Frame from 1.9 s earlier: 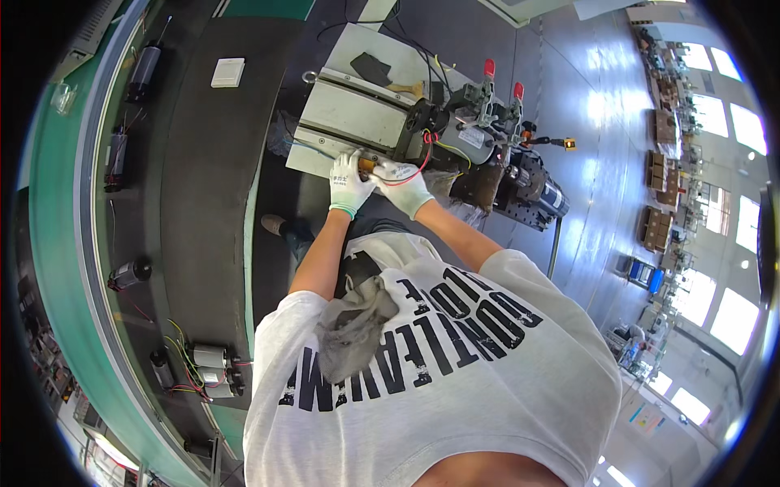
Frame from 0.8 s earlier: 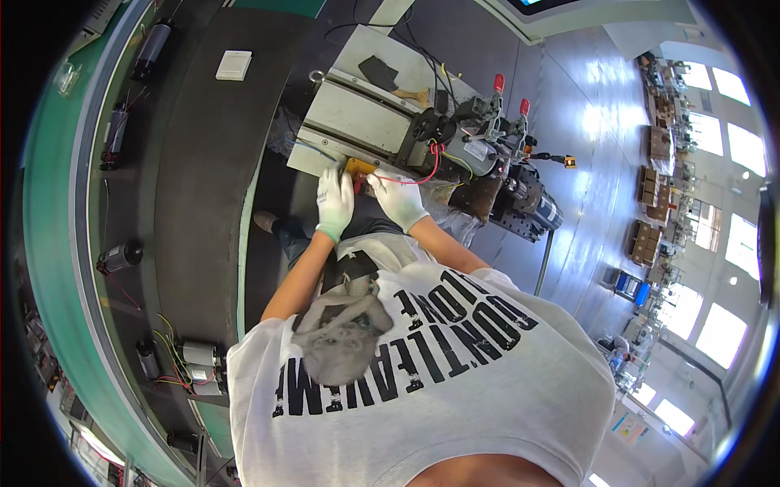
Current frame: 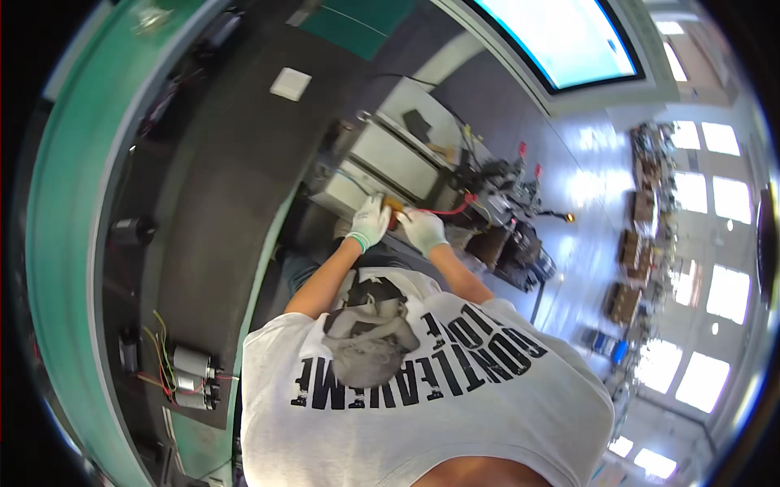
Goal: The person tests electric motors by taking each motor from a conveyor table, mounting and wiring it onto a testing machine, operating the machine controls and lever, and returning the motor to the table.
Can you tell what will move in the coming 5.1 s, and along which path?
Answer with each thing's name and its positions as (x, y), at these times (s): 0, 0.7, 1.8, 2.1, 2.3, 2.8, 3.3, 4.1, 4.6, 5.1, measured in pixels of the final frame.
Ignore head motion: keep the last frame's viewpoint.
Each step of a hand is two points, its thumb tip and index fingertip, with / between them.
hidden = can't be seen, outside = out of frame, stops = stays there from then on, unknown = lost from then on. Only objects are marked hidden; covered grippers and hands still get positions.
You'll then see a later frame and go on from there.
grey cylindrical motor with wires: (133, 229) hidden hidden hidden (178, 294) (180, 278) (118, 344) outside outside outside
left hand: (383, 205)/(377, 193) (210, 313)/(197, 318) (210, 314)/(198, 320) (208, 319)/(198, 323) (206, 317)/(197, 322) stops
right hand: (399, 216)/(404, 218) (290, 88)/(298, 77) unknown

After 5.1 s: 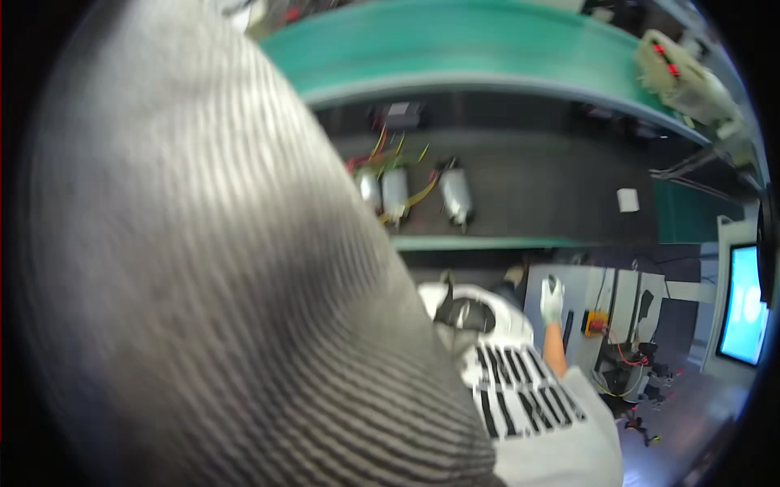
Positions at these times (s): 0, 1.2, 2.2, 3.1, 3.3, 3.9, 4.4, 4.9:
left hand: (375, 160)/(310, 81) (661, 260)/(673, 245) (647, 349)/(652, 348) (648, 327)/(643, 324) (654, 323)/(654, 318) (655, 314)/(651, 315) (653, 321)/(651, 324) (653, 320)/(650, 322)
right hand: (547, 282)/(553, 277) (558, 365)/(559, 363) (480, 388)/(470, 382) outside outside outside (488, 486)/(475, 486) outside

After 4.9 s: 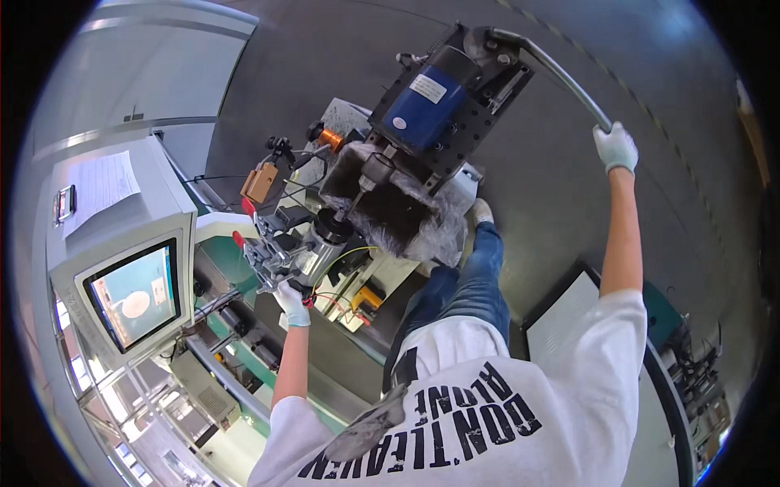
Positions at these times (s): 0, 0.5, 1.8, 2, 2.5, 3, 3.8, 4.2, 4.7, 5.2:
grey cylindrical motor with wires: hidden hidden (424, 406) (424, 406) (421, 399) (401, 405) (395, 416) stops
long bent metal lever: (564, 75) (574, 62) stops
left hand: (281, 272)/(284, 267) (285, 289)/(283, 285) (449, 407)/(443, 411) (456, 418)/(454, 423) (420, 397)/(441, 384) (395, 396)/(403, 384) (371, 363)/(384, 355) (343, 335)/(344, 334) (312, 316)/(298, 313) (329, 298)/(320, 285)
right hand: (599, 125)/(614, 123) (558, 215)/(580, 197) (464, 242)/(476, 231) (448, 258)/(457, 248) (490, 270)/(498, 259) (523, 298)/(532, 287) (379, 289)/(392, 287) (382, 293)/(397, 288) (391, 285)/(409, 281) (387, 289)/(406, 285)

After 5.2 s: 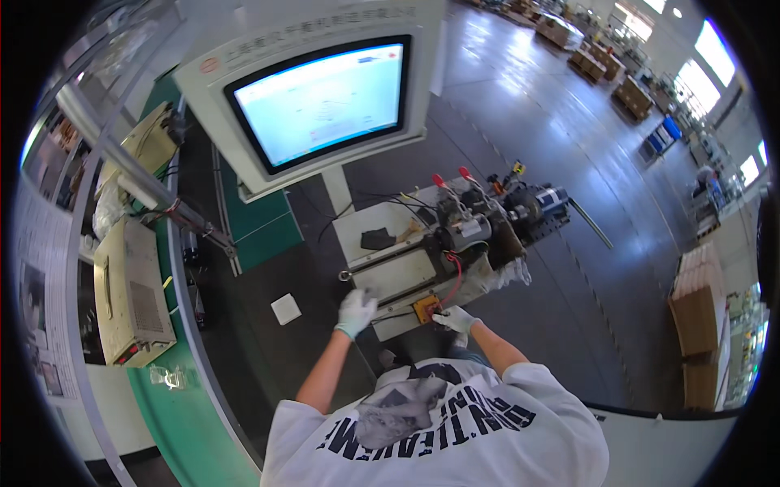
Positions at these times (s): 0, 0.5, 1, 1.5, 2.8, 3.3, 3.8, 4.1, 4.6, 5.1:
long bent metal lever: (590, 223) (590, 223) (590, 223) (590, 223) (575, 210) (587, 220) stops
left hand: (373, 302)/(363, 289) (428, 309)/(425, 307) (405, 253)/(398, 241) (380, 247)/(378, 255) (370, 248)/(377, 254) (309, 296)/(289, 292) (321, 314)/(306, 318) (357, 387)/(339, 391) (280, 445)/(254, 436) (357, 483)/outside
right hand: (431, 316)/(439, 323) (422, 327)/(426, 324) (426, 325)/(431, 333) (558, 270)/(558, 274) (592, 248)/(601, 244) (553, 327)/(552, 327) (528, 296)/(529, 296) (495, 300)/(496, 298) (422, 332)/(420, 326) (437, 332)/(436, 327)

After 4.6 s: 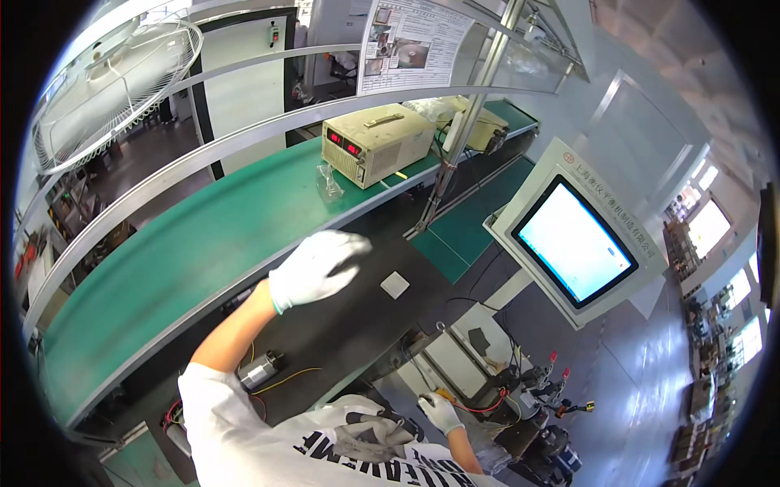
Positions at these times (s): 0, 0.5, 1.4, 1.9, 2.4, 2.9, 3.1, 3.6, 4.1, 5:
left hand: (352, 273)/(365, 249) (402, 317)/(436, 297) (387, 325)/(402, 310) (388, 321)/(395, 311) (395, 300)/(398, 284) (446, 413)/(448, 410) (446, 400)/(448, 399) (490, 358)/(490, 353) (480, 345)/(475, 348) (469, 335)/(466, 335)
right hand: (422, 400)/(423, 398) (417, 416)/(419, 415) (426, 458)/(422, 462) (433, 408)/(425, 419) (429, 405)/(425, 417) (421, 410)/(423, 414) (421, 402)/(415, 409) (474, 480)/(468, 484) outside outside

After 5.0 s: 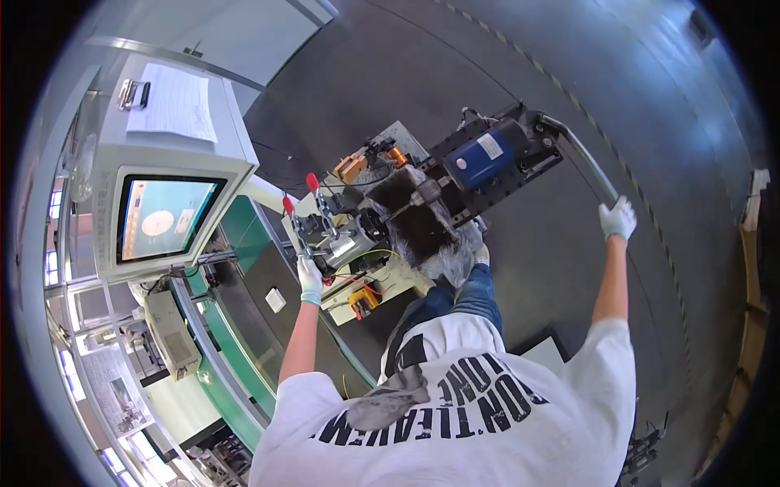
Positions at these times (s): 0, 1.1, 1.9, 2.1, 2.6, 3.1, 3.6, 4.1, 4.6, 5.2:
grey cylindrical motor with wires: (345, 245) (345, 245) (360, 252) (337, 301) (270, 328) (279, 365) stops
grey cylindrical motor with wires: hidden hidden hidden hidden hidden (364, 407) (362, 387) (352, 380) (350, 374) (352, 372)
black round shaft attachment: (373, 225) (393, 219) (434, 268) (481, 272) (412, 316) (362, 344) (328, 361) (342, 361) (345, 358) (350, 359)
left hand: (306, 251)/(310, 246) (264, 216)/(272, 218) (376, 264)/(357, 230) (351, 312)/(328, 284) (272, 322)/(262, 322) (352, 400)/(337, 404) (356, 388)/(342, 382) (351, 374)/(331, 368) (344, 401)/(332, 395) (339, 398)/(323, 387)
right hand: (605, 205)/(623, 198) (395, 226)/(405, 221) (422, 272)/(426, 273) (471, 275)/(478, 278) (451, 295)/(453, 301) (354, 302)/(357, 306) (321, 364)/(326, 364) (336, 365)/(342, 359) (334, 362)/(343, 353) (336, 360)/(349, 355)

